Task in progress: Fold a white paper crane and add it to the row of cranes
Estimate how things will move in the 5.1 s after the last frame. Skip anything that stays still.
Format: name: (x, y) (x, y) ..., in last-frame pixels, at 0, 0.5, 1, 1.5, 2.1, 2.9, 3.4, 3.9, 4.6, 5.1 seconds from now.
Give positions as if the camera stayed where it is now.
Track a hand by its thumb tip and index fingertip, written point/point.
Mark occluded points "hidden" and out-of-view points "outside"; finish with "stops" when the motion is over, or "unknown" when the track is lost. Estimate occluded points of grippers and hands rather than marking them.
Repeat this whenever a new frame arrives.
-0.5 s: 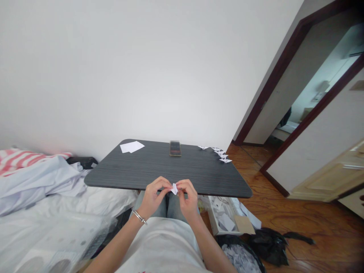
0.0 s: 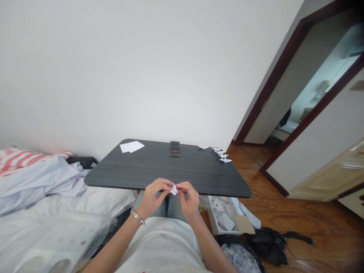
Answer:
white paper crane: (174, 190) (175, 193) (175, 193) (174, 190) (173, 183) stops
left hand: (169, 190)/(171, 193) (171, 193)/(171, 196) (172, 194)/(171, 197) (172, 192)/(173, 191) (173, 188)/(171, 186) (172, 187)/(169, 185) (173, 188)/(170, 185) (174, 188)/(172, 186) (175, 188)/(174, 190) (174, 188)/(174, 191)
right hand: (180, 190)/(177, 188) (178, 191)/(175, 190) (179, 191)/(177, 192) (178, 190)/(176, 188) (176, 187)/(175, 185) stops

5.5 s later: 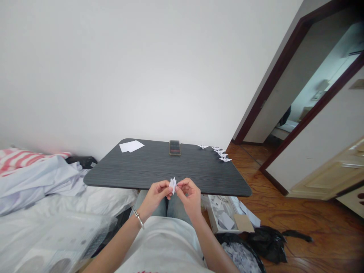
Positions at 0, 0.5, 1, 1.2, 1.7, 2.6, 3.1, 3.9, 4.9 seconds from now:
left hand: (175, 188)/(174, 194) (175, 191)/(174, 195) (174, 190)/(174, 196) (174, 188)/(174, 195) (174, 189)/(173, 196) (173, 186)/(168, 185) (173, 188)/(171, 187) (171, 185)/(173, 188) (172, 189)/(168, 186)

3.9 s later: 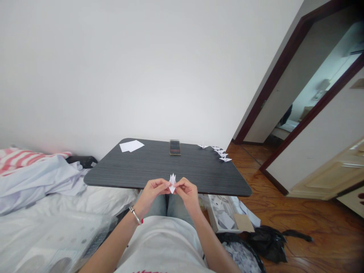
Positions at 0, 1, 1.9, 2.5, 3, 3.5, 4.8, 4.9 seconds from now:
left hand: (170, 184)/(173, 188) (172, 188)/(168, 186) (172, 186)/(171, 187) (175, 192)/(172, 188) (175, 190)/(171, 188) (173, 188)/(171, 184) stops

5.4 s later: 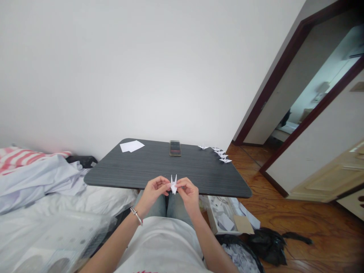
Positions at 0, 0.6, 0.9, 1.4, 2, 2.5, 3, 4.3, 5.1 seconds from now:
left hand: (171, 184)/(171, 185) (172, 187)/(171, 185) (172, 187)/(170, 185) (172, 189)/(170, 186) (172, 187)/(171, 185) (172, 186)/(170, 183) (165, 178)/(164, 174) (174, 188)/(169, 195) (174, 188)/(169, 195)
right hand: (177, 187)/(175, 188) (176, 188)/(175, 189) (175, 186)/(177, 182) (174, 186)/(176, 184) (175, 185)/(177, 183) (175, 185)/(177, 181) (176, 184)/(179, 180) (180, 182)/(182, 191) (181, 182)/(183, 190)

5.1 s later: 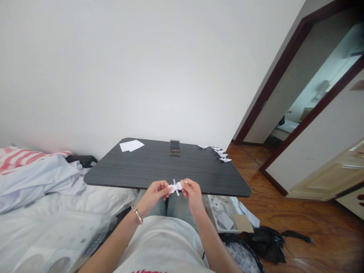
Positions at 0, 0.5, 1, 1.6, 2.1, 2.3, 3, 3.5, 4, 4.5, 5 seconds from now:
left hand: (174, 188)/(169, 194) (174, 187)/(169, 194) (170, 183)/(171, 185) (175, 192)/(176, 180) (175, 191)/(174, 186) (173, 189)/(173, 183) (174, 190)/(174, 184) (174, 191)/(175, 186) stops
right hand: (181, 181)/(183, 189) (182, 181)/(184, 190) (183, 181)/(186, 189) (179, 183)/(182, 192) (179, 182)/(178, 189) (184, 178)/(182, 181) (181, 184)/(180, 184) (181, 187)/(180, 183) (181, 190)/(180, 189) stops

